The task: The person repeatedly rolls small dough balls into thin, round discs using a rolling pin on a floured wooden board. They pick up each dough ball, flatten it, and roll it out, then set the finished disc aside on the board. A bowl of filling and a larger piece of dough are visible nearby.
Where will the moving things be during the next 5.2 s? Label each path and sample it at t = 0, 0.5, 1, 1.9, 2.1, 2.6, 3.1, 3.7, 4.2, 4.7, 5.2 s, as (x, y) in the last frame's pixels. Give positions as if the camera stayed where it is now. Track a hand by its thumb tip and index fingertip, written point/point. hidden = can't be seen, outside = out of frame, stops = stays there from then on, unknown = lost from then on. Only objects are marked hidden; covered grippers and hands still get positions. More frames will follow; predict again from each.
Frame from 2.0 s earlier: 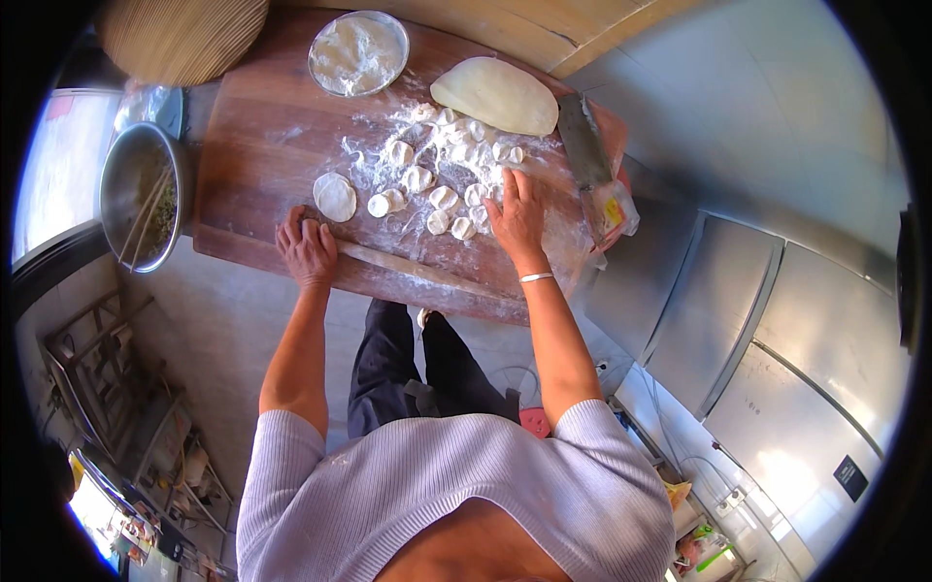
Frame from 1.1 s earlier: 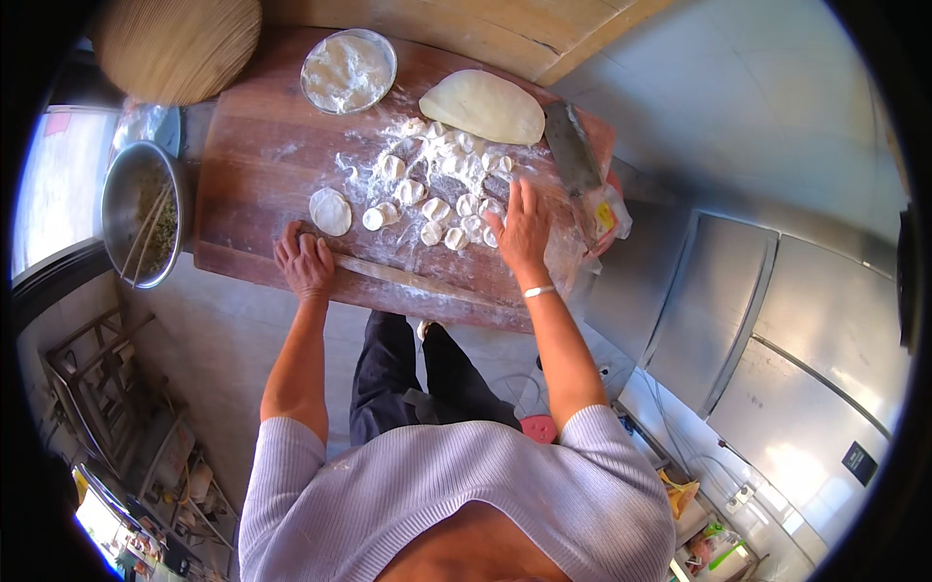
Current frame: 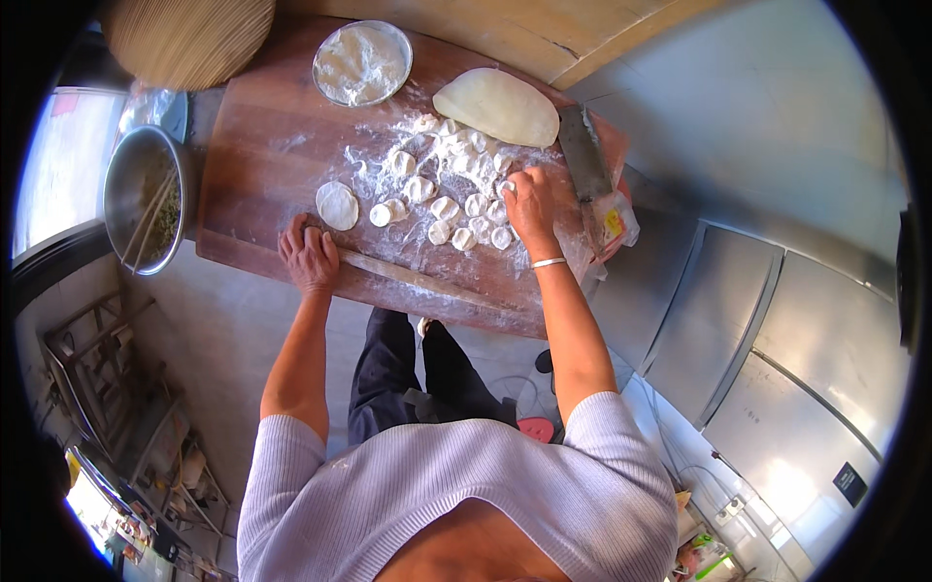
right hand: (505, 191)/(515, 177) (495, 204)/(506, 185) (475, 209)/(503, 170) (457, 213)/(488, 168) (468, 213)/(495, 176) (437, 217)/(453, 179) (440, 182)/(450, 161) (417, 231)/(443, 176) (401, 211)/(421, 148) (409, 229)/(427, 166) (379, 197)/(402, 141)

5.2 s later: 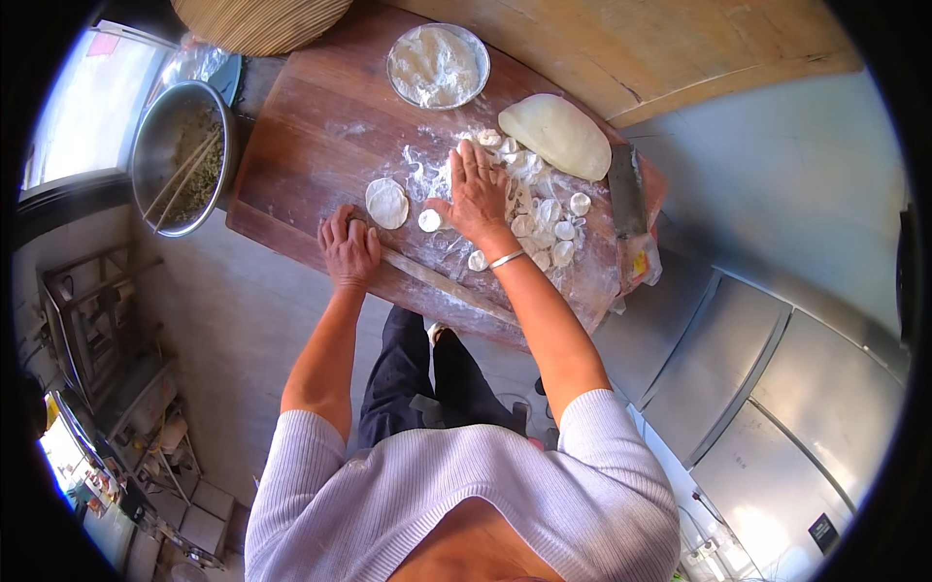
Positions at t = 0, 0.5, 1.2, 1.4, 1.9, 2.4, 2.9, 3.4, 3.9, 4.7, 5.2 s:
right hand: (425, 201)/(457, 150) (411, 192)/(451, 142) (435, 206)/(473, 152) (423, 210)/(456, 156) (499, 202)/(523, 173) (488, 220)/(519, 183) (484, 205)/(510, 173) (462, 215)/(494, 174) (481, 204)/(506, 170) (470, 216)/(512, 177) (467, 199)/(506, 157)

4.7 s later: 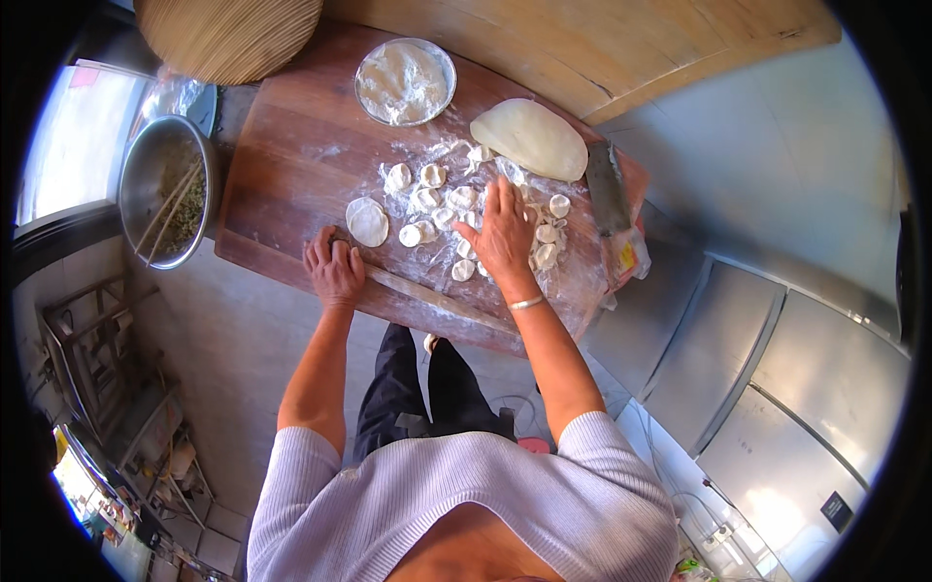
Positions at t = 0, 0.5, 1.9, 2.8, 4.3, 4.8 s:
wooden rolling pin: (424, 294) (420, 291) (451, 304) (462, 293) stops
left hand: (353, 248)/(344, 248) (355, 249)/(347, 248) (393, 293)/(392, 278) (467, 234)/(467, 206) (436, 224)/(440, 235) (418, 230)/(394, 224)
right hand: (453, 227)/(492, 185) (448, 210)/(484, 166) (482, 272)/(524, 234) (462, 214)/(474, 193) (495, 255)/(492, 248) (507, 234)/(530, 230)

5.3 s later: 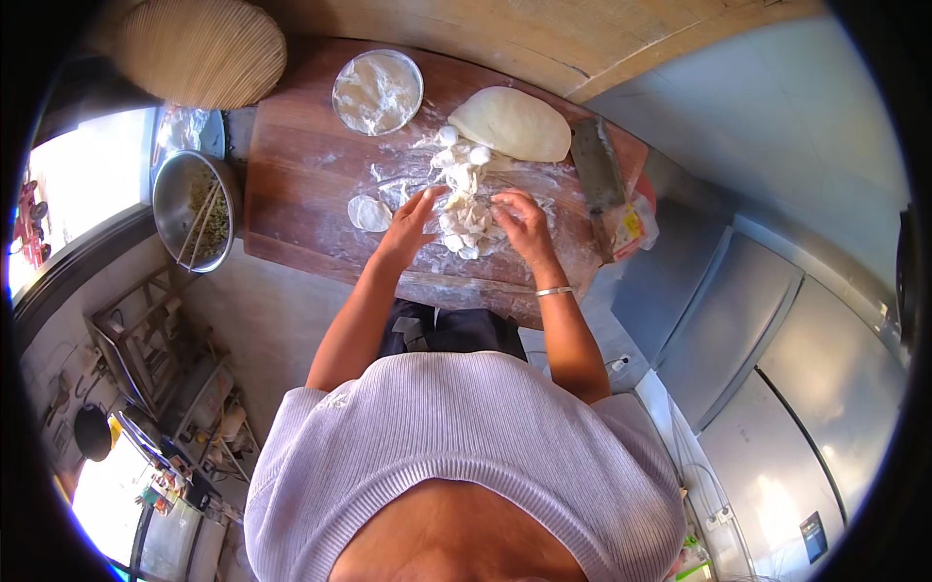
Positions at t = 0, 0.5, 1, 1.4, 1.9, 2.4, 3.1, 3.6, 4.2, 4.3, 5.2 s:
wooden rolling pin: (444, 279) (431, 278) (422, 279) (396, 290) (403, 290) (417, 293) (449, 278) (457, 280) (438, 306) (448, 299) (454, 295)
thin round dough wrapper: (370, 212) (370, 212) (370, 212) (365, 215) (313, 194) stops
small dough disc: hidden hidden hidden hidden (456, 239) (458, 254) (459, 276) (464, 272) (466, 281) (467, 279) (471, 275)
left hand: (431, 190)/(440, 194) (405, 278)/(406, 264) (403, 271)/(404, 266) (387, 280)/(389, 274) (389, 282)/(391, 272) (401, 282)/(403, 272) (425, 282)/(404, 244) (427, 285)/(400, 252) (413, 300)/(409, 290) (412, 297)/(406, 280) (425, 295)/(410, 264)
right hand: (490, 210)/(495, 197) (436, 187)/(435, 156) (463, 256)/(459, 233) (381, 227)/(390, 202) (461, 237)/(467, 226) (458, 249)/(468, 251) (491, 293)/(528, 262) (498, 282)/(531, 245) (461, 306)/(478, 266) (480, 299)/(507, 262) (500, 305)/(531, 270)

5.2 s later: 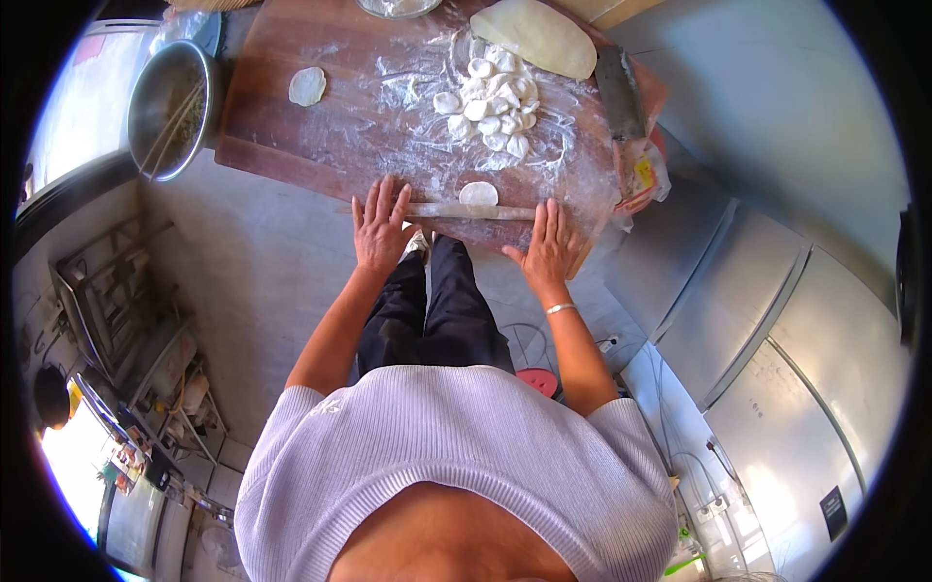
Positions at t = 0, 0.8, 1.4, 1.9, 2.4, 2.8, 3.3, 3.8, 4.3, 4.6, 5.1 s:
wooden rolling pin: (459, 211) (447, 240) (438, 232) (456, 234) (450, 230) (471, 185) (463, 209) (459, 220) (457, 188) (462, 210) (459, 219)
small dough disc: (478, 196) (480, 202) (344, 83) stops
small dough disc: hidden hidden (467, 133) (479, 197) (472, 199) (470, 189) (468, 195) (470, 198) (477, 191) stops
left hand: (417, 225)/(405, 183) (412, 246)/(411, 235) (405, 240)/(401, 228) (420, 237)/(420, 226) (414, 235)/(413, 223) (442, 169)/(415, 124) (432, 222)/(403, 178) (411, 226)/(410, 208) (416, 183)/(398, 152) (428, 230)/(407, 189) (409, 226)/(408, 209)
right hand: (504, 244)/(542, 204) (492, 188)/(500, 187) (464, 143)/(467, 122) (480, 202)/(493, 191) (486, 216)/(499, 202) (500, 199)/(547, 166) (495, 222)/(537, 182) (484, 234)/(509, 190) (502, 192)/(537, 151) (502, 221)/(537, 180) (507, 222)/(531, 191)

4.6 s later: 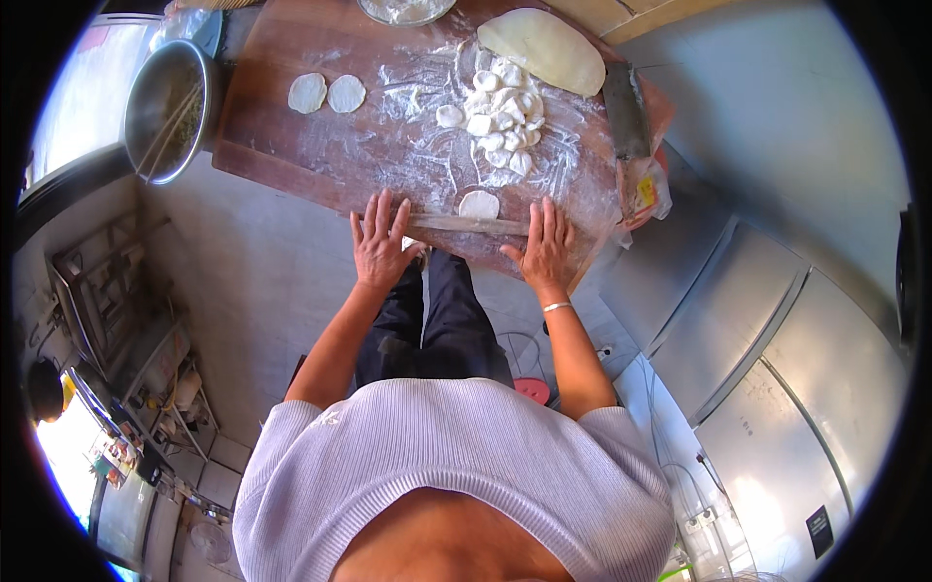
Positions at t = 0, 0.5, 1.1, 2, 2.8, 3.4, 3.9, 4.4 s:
wooden rolling pin: (460, 224) (457, 232) (452, 246) (440, 205) (456, 193) (448, 232) (449, 230) (454, 184)
small dough disc: (479, 208) (479, 206) (469, 210) (337, 105) stops
small dough disc: (449, 116) (449, 116) (449, 116) (452, 198) (456, 201) (457, 207) (454, 199) (457, 199)
left hand: (425, 243)/(405, 200) (406, 237)/(406, 221) (408, 250)/(407, 243) (390, 213)/(385, 192) (415, 204)/(380, 163) (397, 239)/(397, 228) (400, 238)/(400, 227) (420, 186)/(389, 144)
right hand: (501, 236)/(538, 196) (505, 237)/(531, 207) (469, 198)/(474, 196) (499, 227)/(538, 193) (504, 218)/(549, 179) (452, 250)/(476, 200) (450, 241)/(462, 195) (503, 182)/(554, 147)

